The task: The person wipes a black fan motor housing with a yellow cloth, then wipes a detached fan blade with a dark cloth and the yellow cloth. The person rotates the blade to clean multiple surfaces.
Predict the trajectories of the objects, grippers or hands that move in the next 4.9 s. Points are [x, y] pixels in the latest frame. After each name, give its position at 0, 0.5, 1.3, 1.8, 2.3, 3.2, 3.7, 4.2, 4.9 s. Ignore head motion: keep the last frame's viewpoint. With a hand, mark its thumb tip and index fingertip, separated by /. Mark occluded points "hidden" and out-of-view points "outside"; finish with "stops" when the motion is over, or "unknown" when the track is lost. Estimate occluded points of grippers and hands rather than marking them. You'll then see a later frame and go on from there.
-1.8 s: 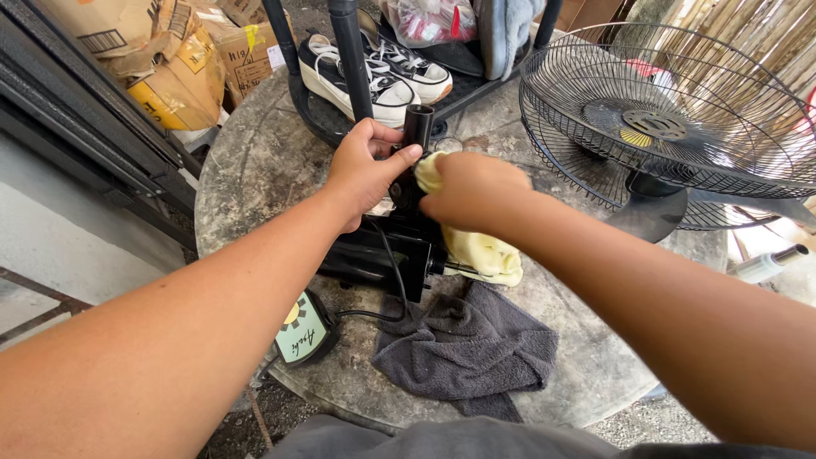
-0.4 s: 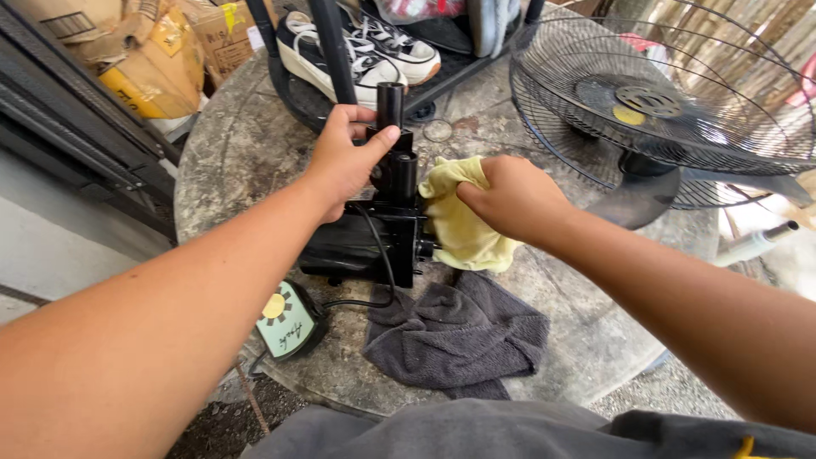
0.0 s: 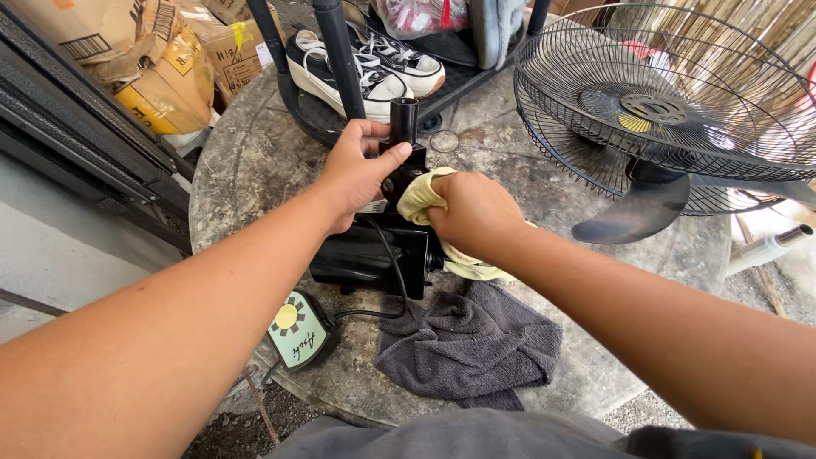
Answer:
black fan motor housing: [375, 252] [372, 249] [391, 262] [391, 268] [403, 274] [419, 250] [368, 225] [377, 234] [385, 236]
yellow cloth: [427, 201] [445, 226] [460, 237] [473, 239] [485, 218] [509, 242] [462, 224] [468, 223] [476, 257]
left hand: [406, 149]/[388, 135] [420, 175]/[403, 137] [428, 200]/[418, 155] [419, 211]/[418, 163] [422, 221]/[426, 172] [447, 196]/[422, 169] [333, 157]/[347, 175] [362, 158]/[363, 169] [355, 204]/[361, 213]
right hand: [422, 211]/[417, 200] [424, 268]/[426, 256] [454, 264]/[483, 259] [468, 278]/[480, 277] [450, 260]/[462, 257] [550, 227]/[531, 225] [400, 255]/[419, 254] [405, 230]/[402, 212] [400, 165]/[399, 187]

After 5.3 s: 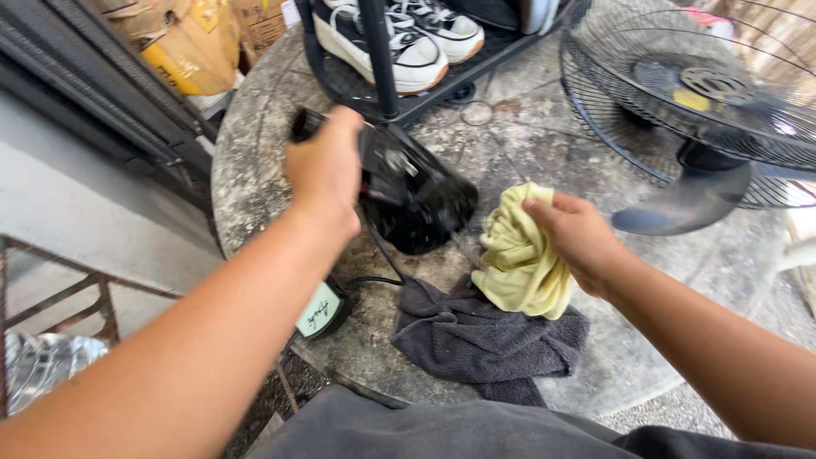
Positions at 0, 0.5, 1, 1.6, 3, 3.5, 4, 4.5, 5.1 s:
black fan motor housing: [408, 189] [419, 158] [401, 137] [406, 136] [291, 134] [275, 153] [249, 185] stops
yellow cloth: [523, 252] [517, 252] [521, 243] [506, 246] [465, 291] [469, 279] [469, 269] [412, 279] [347, 273]
mint-green fan control box with dial: [321, 309] [321, 309] [321, 309] [321, 309] [321, 309] [321, 309] [321, 309] [241, 307] [165, 290]
left hand: [353, 116]/[355, 121] [326, 70]/[339, 67] [300, 79]/[312, 78] [316, 73]/[331, 65] [283, 98]/[249, 95] [320, 192]/[271, 159] [294, 278]/[219, 280] [271, 289]/[273, 288] [276, 251]/[264, 239]
right hand: [524, 203]/[507, 213] [492, 267]/[485, 255] [436, 223]/[444, 209] [427, 194]/[435, 192] [493, 246]/[494, 242] [482, 215]/[476, 228] [512, 232]/[481, 218] [420, 220]/[398, 246] [327, 207]/[315, 218]

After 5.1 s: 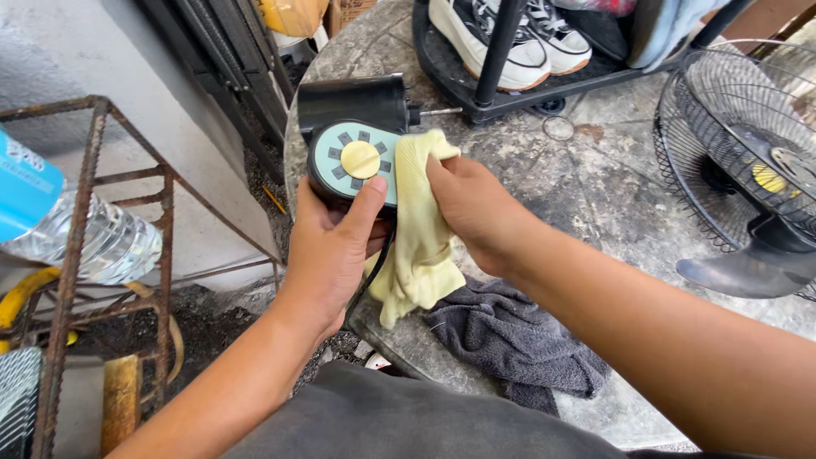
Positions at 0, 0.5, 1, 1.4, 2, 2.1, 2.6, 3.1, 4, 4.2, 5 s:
yellow cloth: [416, 229] [456, 257] [386, 261] [381, 263] [385, 268] [362, 271] [429, 189] [482, 188] [514, 172] [491, 184] [456, 182]
mint-green fan control box with dial: [354, 166] [459, 206] [157, 228] [134, 229] [224, 197] [241, 185] [369, 71] [474, 98] [515, 135] [477, 144] [400, 165]
left hand: [380, 183]/[358, 171] [432, 238]/[414, 187] [246, 263]/[225, 184] [247, 260]/[237, 204] [276, 213]/[269, 179] [285, 193]/[270, 165] [324, 56]/[373, 63] [396, 28]/[478, 91] [501, 204]/[480, 122] [496, 218]/[486, 133] [357, 182]/[379, 154]
right hand: [423, 161]/[400, 169] [458, 183]/[428, 194] [332, 188]/[308, 193] [348, 212]/[320, 212] [361, 190]/[332, 193] [347, 204]/[318, 216] [419, 194]/[414, 159] [511, 162]/[492, 147] [515, 87]/[477, 87] [492, 142]/[475, 103] [466, 169]/[451, 149]

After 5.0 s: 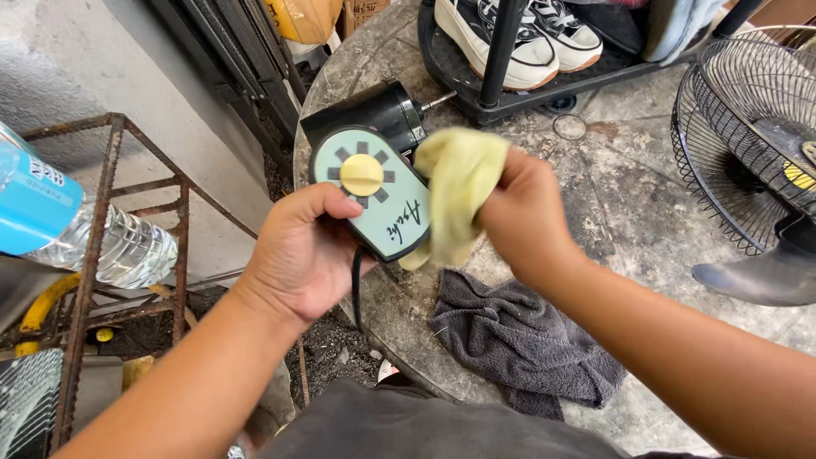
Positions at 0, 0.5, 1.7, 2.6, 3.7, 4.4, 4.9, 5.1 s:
yellow cloth: [456, 191] [446, 250] [424, 242] [422, 214] [452, 228] [431, 239] [443, 257] [447, 200]
mint-green fan control box with dial: [372, 191] [389, 223] [356, 235] [368, 224] [382, 192] [379, 155] [381, 199] [398, 219]
left hand: [351, 198]/[376, 168] [403, 197]/[319, 168] [332, 175]/[363, 176] [360, 168]/[400, 175] [360, 160]/[386, 162] [357, 133]/[412, 144] [345, 149]/[412, 175] [366, 170]/[423, 191]
right hand: [466, 178]/[450, 158] [419, 175]/[405, 179] [420, 211]/[414, 207] [414, 202]/[398, 181] [463, 190]/[445, 195] [437, 189]/[421, 186] [459, 203]/[434, 193] [438, 194]/[434, 173]

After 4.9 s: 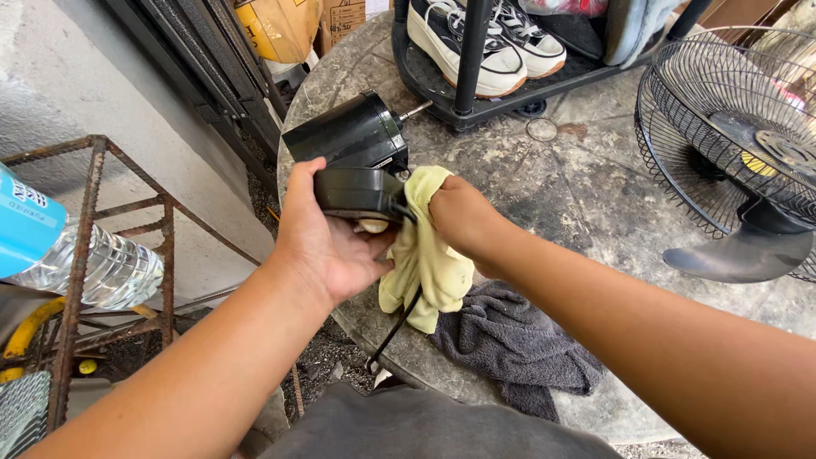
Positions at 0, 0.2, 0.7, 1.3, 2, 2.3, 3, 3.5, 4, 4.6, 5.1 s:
yellow cloth: [425, 252] [424, 195] [428, 245] [436, 198] [428, 283] [459, 236] [453, 236] [476, 229] [510, 224] [511, 274] [505, 286]
mint-green fan control box with dial: [360, 198] [377, 217] [365, 184] [379, 126] [321, 237] [296, 285] stops
black power cord: [398, 325] [398, 325] [398, 325] [394, 333] [407, 177] [477, 254] [461, 248] [495, 243] [534, 249] [552, 190] [557, 207]
left hand: [322, 152]/[389, 174] [344, 172]/[401, 189] [323, 167]/[370, 164] [433, 192]/[405, 188] [319, 47]/[332, 51] [423, 86]/[442, 124] [480, 90]/[489, 105] [540, 88]/[541, 109] [566, 54]/[569, 77] [510, 15]/[520, 33] [486, 46]/[499, 62]
right hand: [437, 199]/[412, 191] [415, 190]/[410, 171] [435, 226]/[414, 226] [435, 129]/[409, 137] [435, 244]/[413, 251] [485, 163]/[460, 171] [477, 180]/[451, 194] [508, 193]/[481, 195] [561, 191]/[530, 193] [547, 246]/[525, 245] [562, 300]/[535, 283]

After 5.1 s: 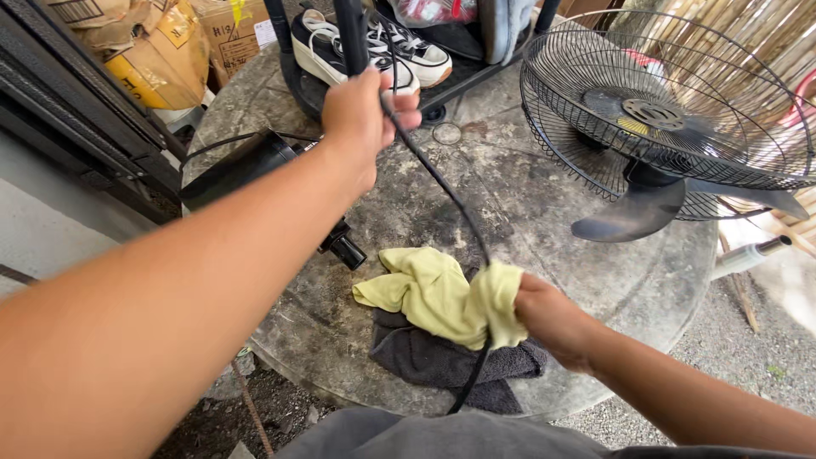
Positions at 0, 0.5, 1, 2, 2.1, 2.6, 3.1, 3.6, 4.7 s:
yellow cloth: [444, 296] [499, 259] [419, 205] [416, 236] [408, 227] [420, 238] [402, 230] [311, 183] [516, 263]
black power cord: [465, 214] [462, 128] [438, 235] [269, 77] [270, 69] [351, 188] [339, 191] stops
left hand: [368, 75]/[385, 88] [270, 135]/[279, 149] [355, 120]/[342, 144] [148, 87]/[150, 83] [166, 72]/[165, 68] [204, 165]/[213, 160] [244, 189]/[184, 160] [274, 209]/[225, 168] [256, 201]/[206, 160]
right hand: [496, 297]/[471, 286] [563, 207]/[549, 195] [400, 149]/[379, 156] [387, 169]/[380, 176] [375, 159]/[375, 170] [406, 178]/[393, 185] [399, 205]/[381, 195] [294, 200]/[302, 188] [527, 221]/[519, 224]

